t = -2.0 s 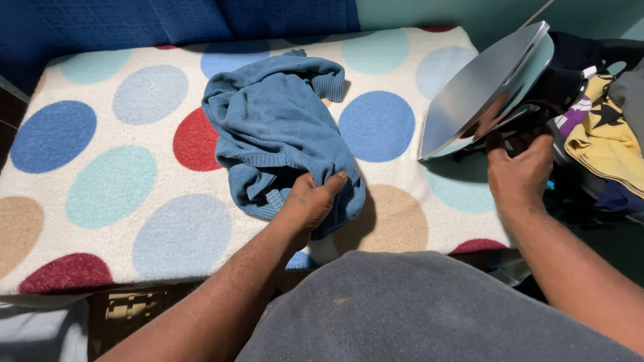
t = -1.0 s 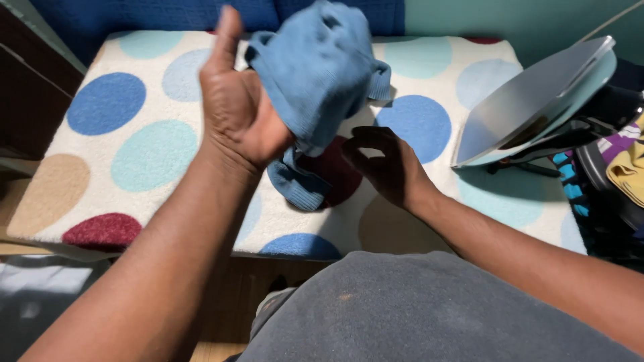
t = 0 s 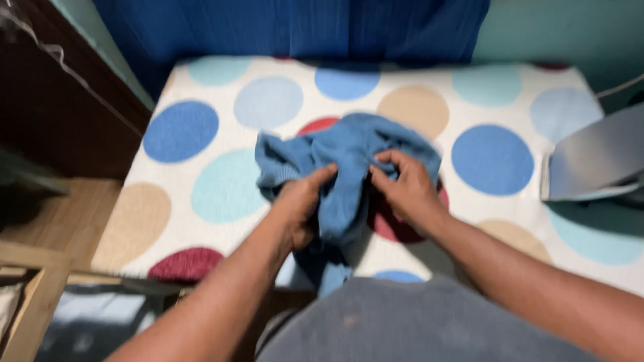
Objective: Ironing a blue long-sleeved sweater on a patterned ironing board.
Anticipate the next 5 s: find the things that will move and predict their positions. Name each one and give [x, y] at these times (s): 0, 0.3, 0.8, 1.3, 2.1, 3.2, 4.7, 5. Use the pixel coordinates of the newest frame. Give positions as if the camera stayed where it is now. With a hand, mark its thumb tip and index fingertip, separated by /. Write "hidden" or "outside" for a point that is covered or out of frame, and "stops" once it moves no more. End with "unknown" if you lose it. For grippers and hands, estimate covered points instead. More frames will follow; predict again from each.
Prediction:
blue long-sleeved sweater: [342, 176] [336, 164] [336, 172] [327, 148] [371, 148] [339, 113] [329, 156] [337, 142]
left hand: [336, 152]/[353, 155] [336, 142]/[342, 145] [309, 138]/[334, 146] [294, 123]/[324, 123] [348, 157]/[348, 168] unknown
right hand: [370, 169]/[372, 157] [366, 156]/[366, 161] [392, 152]/[401, 139] [387, 131]/[385, 118] [422, 118]/[414, 128] [449, 19]/[450, 31] [375, 128]/[369, 134] [422, 105]/[412, 110]

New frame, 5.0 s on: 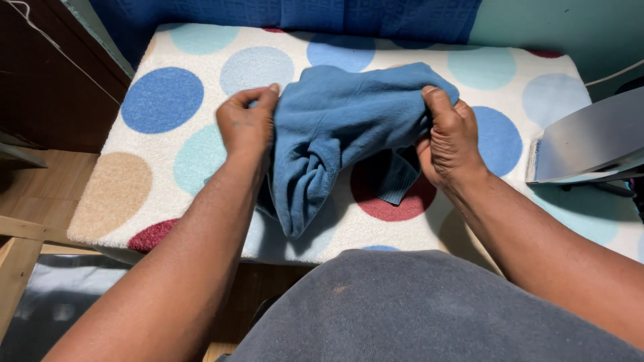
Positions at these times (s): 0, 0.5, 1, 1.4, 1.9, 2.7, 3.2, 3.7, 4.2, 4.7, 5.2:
blue long-sleeved sweater: [337, 126] [355, 116] [364, 112] [371, 113] [369, 112] [360, 106] [376, 122] [381, 124] [380, 127] [385, 128] [384, 132]
left hand: [280, 88]/[275, 98] [279, 81]/[226, 66] [342, 112]/[335, 112] [354, 115]/[348, 113] [336, 108]/[340, 118] [451, 137]/[453, 133] [358, 113]/[342, 107] [361, 122]/[353, 112] [395, 128]/[401, 126] [388, 138]/[392, 138] [372, 139]/[370, 151]
right hand: [428, 88]/[417, 93] [480, 70]/[457, 70] [373, 122]/[365, 124] [361, 157]/[362, 148] [344, 167]/[348, 146] [354, 144]/[345, 142] [365, 93]/[352, 94] [360, 101]/[353, 107] [367, 102]/[362, 105] [374, 87]/[359, 92] [361, 118]/[353, 119]

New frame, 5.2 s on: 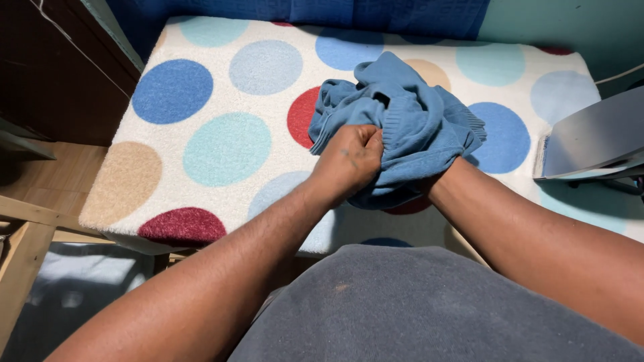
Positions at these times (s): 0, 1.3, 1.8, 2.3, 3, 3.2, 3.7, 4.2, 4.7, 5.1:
blue long-sleeved sweater: [397, 129] [401, 128] [402, 124] [402, 128] [360, 134] [355, 122] [345, 140] [261, 115] [264, 135] [269, 137]
left hand: [385, 136]/[383, 148] [436, 171]/[420, 172] [438, 162]/[426, 168] [422, 177]/[405, 164] [317, 85]/[322, 104] [249, 69]/[258, 84] [222, 121]/[235, 128] [85, 61]/[126, 59] [324, 141]/[314, 128] [368, 152]/[362, 151]
right hand: [375, 115]/[366, 115] [402, 100]/[381, 109] [381, 111]/[374, 127] [381, 95]/[362, 99] [379, 158]/[373, 157] [506, 80]/[500, 103] [528, 135]/[513, 133] [589, 114]/[583, 110] [398, 174]/[417, 163] [375, 169]/[371, 147]

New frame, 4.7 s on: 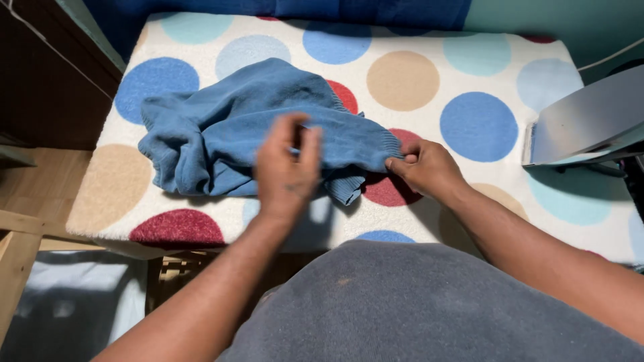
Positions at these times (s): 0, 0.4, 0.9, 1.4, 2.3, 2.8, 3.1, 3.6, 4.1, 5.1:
blue long-sleeved sweater: [252, 131] [256, 131] [251, 133] [263, 135] [292, 123] [279, 132] [271, 152] [316, 289] [238, 177] [256, 161]
left hand: [312, 132]/[301, 120] [357, 141]/[352, 141] [337, 139]/[349, 148] [325, 196]/[314, 181] [168, 96]/[176, 102] [273, 147]/[243, 108] [265, 173]/[254, 153] [242, 309]/[228, 292] [62, 92]/[94, 97] [170, 87]/[175, 103]
right hand: [390, 162]/[408, 150] [365, 157]/[360, 136] [353, 159]/[354, 149] [408, 154]/[398, 145] [472, 85]/[467, 86] [333, 161]/[329, 147] [330, 173]/[329, 168] [440, 260]/[418, 231] [571, 15]/[554, 22] [464, 72]/[468, 91]

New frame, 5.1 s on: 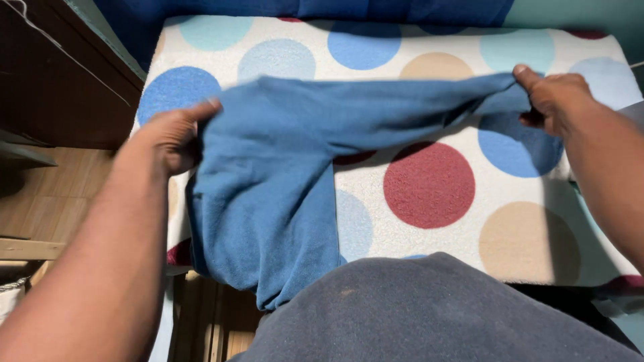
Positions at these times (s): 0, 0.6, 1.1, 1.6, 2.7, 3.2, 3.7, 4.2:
blue long-sleeved sweater: [287, 161] [286, 154] [280, 152] [285, 170] [278, 163] [281, 170] [298, 173] [243, 196]
left hand: [203, 85]/[207, 101] [201, 74]/[207, 79] [179, 69]/[178, 71] [217, 105]/[236, 125] [188, 97]/[203, 98] [209, 103]/[216, 105] [128, 168]/[139, 164] unknown
right hand: [514, 66]/[516, 87] [537, 74]/[539, 83] [534, 72]/[540, 69] [488, 90]/[495, 108] [524, 63]/[515, 78] [523, 72]/[518, 80] outside/[639, 49] outside/[606, 15]

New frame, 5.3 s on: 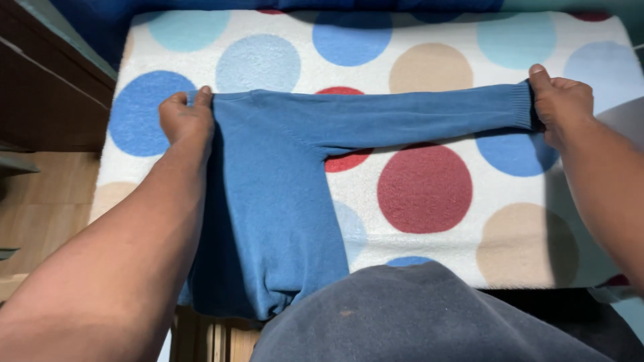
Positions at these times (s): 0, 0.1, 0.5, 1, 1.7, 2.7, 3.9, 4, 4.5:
left hand: [210, 91]/[190, 97] [209, 89]/[189, 99] [203, 86]/[191, 101] [216, 98]/[189, 98] [215, 97]/[192, 101] [218, 100]/[196, 106] [364, 136]/[338, 106] [424, 145]/[402, 110] [505, 151]/[508, 127]
right hand: [536, 72]/[535, 93] [533, 81]/[533, 100] [551, 63]/[556, 80] [545, 73]/[546, 81] [532, 79]/[535, 96] [524, 125]/[550, 123] [483, 154]/[498, 125] [511, 156]/[514, 137] outside

